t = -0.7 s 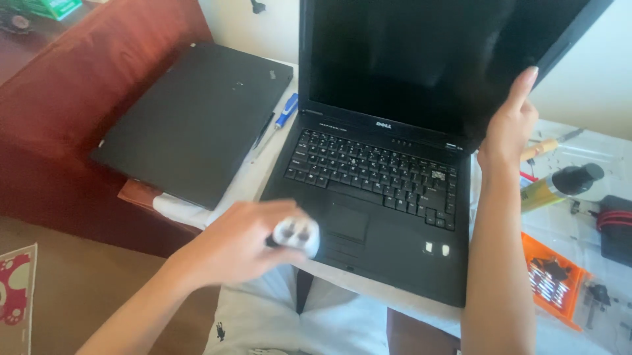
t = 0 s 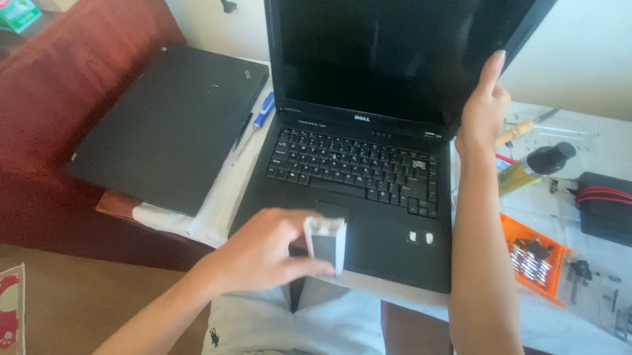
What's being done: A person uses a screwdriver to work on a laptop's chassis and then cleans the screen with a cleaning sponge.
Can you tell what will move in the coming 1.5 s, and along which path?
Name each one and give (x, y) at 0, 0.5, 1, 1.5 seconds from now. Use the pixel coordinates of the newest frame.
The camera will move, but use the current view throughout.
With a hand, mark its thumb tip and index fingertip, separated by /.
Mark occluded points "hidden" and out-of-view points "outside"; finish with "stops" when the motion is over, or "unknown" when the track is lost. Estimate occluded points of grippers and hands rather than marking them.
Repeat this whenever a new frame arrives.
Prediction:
grey and white cleaning sponge: (326, 244) (378, 228) (417, 187) (457, 206)
left hand: (333, 264)/(336, 246) (380, 248)/(383, 230) (414, 209)/(397, 201) (453, 234)/(457, 208)

